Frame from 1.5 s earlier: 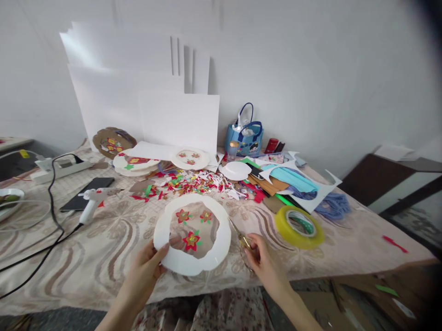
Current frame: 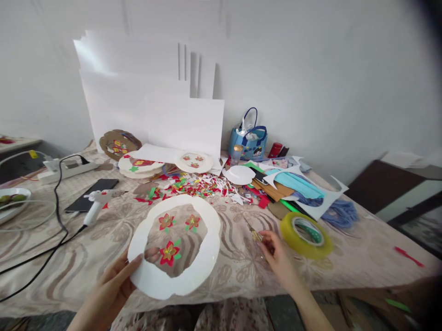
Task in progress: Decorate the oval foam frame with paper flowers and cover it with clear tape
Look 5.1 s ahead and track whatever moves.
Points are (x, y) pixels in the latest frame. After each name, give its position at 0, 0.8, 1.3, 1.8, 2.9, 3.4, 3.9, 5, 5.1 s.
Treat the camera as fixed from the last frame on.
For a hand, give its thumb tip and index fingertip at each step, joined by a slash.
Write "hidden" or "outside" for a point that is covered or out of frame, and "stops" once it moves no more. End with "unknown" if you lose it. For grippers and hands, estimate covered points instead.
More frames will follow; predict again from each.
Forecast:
white foam frame with paper flowers: (174, 245) (186, 265) (182, 247) (172, 209) (198, 208) (194, 208) (189, 214) stops
gold-handled scissors: (256, 238) (242, 222) (246, 235) (221, 289) (216, 305) (219, 309) (245, 293) stops
left hand: (151, 258)/(148, 237) (153, 261)/(153, 240) (185, 293)/(186, 270) (176, 233)/(175, 223) (191, 227)/(195, 221) (186, 229)/(192, 224) (183, 236)/(188, 232) stops
right hand: (260, 243)/(259, 236) (231, 235)/(238, 233) (232, 240)/(239, 243) (234, 300)/(213, 300) (226, 294)/outside (234, 297)/outside (252, 312)/(244, 321) (247, 307)/(253, 316) (246, 307)/(253, 316)

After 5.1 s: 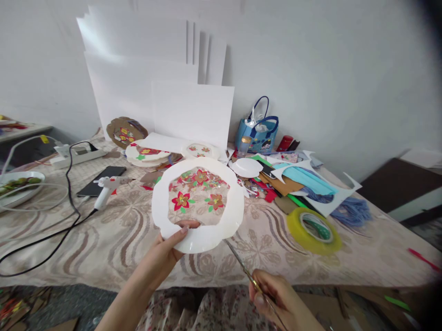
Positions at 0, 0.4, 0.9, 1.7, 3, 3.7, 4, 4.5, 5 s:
white foam frame with paper flowers: (198, 204) (196, 204) (197, 204) (198, 208) (205, 216) (209, 222) (201, 213) (190, 206) (198, 213)
gold-handled scissors: (255, 282) (254, 280) (254, 279) (269, 234) stops
left hand: (189, 227)/(194, 225) (188, 227)/(193, 225) (188, 226)/(192, 224) (190, 230)/(194, 227) (194, 238)/(197, 235) (199, 242)/(204, 237) (198, 238)/(200, 233) (192, 235)/(193, 230) (197, 239)/(198, 233)
right hand: (253, 296)/(258, 304) (249, 293)/(262, 303) (251, 298)/(258, 292) (247, 240)/(248, 228) (238, 246)/(242, 234) (243, 239)/(242, 235) (247, 233)/(251, 223) (236, 238)/(233, 244) (225, 237)/(221, 234)

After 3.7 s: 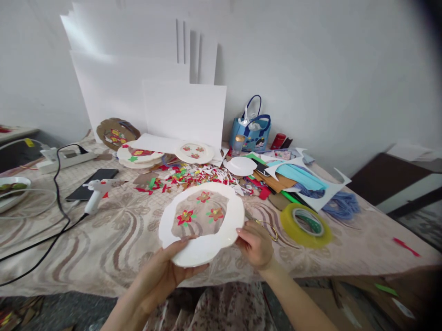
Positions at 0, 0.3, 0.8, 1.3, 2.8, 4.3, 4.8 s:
white foam frame with paper flowers: (202, 222) (194, 213) (182, 206) (191, 213) (190, 221) (217, 252) (219, 250)
left hand: (192, 242)/(198, 236) (191, 238)/(193, 233) (184, 235)/(186, 230) (190, 239)/(191, 233) (195, 251)/(201, 245) (173, 228)/(177, 212) (171, 228)/(167, 210)
right hand: (235, 236)/(233, 232) (239, 230)/(243, 221) (228, 236)/(226, 242) (218, 235)/(214, 233) (231, 243)/(224, 246) (257, 255)/(253, 250) (257, 258)/(255, 261)

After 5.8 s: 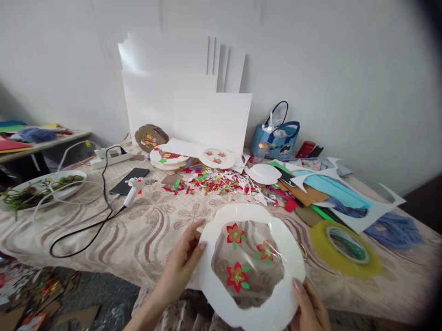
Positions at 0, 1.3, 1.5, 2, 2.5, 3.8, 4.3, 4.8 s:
white foam frame with paper flowers: (251, 267) (248, 267) (244, 266) (229, 244) (225, 238) (221, 242) (223, 246) (220, 239)
left hand: (203, 242)/(207, 223) (203, 253)/(204, 228) (201, 252)/(201, 227) (194, 243)/(190, 226) (191, 239)/(195, 232) (188, 235)/(185, 222) stops

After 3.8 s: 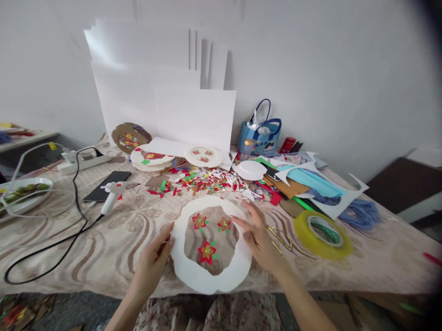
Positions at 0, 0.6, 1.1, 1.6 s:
white foam frame with paper flowers: (211, 243) (213, 246) (210, 239) (209, 234)
right hand: (243, 233)/(232, 218) (235, 231)/(224, 218) (259, 232)/(245, 217) (265, 244)/(252, 229)

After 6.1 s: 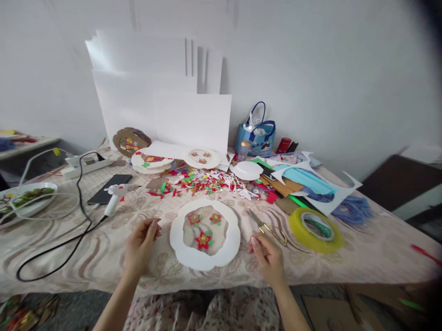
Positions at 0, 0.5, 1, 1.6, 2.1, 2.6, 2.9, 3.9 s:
yellowish roll of clear tape: (316, 230) (316, 230) (316, 230) (316, 230) (314, 227) (321, 225) (285, 243) (282, 247)
left hand: (156, 222)/(158, 220) (157, 224)/(159, 223) (157, 224)/(159, 223) (160, 223)/(160, 223) (162, 222)/(161, 223) (194, 241)/(191, 234) (259, 272)/(259, 281) (267, 273)/(264, 286)
right hand: (254, 241)/(251, 248) (252, 241)/(250, 249) (252, 242)/(250, 248) (342, 253)/(337, 248) (322, 224)/(332, 227) (329, 233)/(327, 229) (293, 248)/(293, 243) (289, 251)/(291, 245)

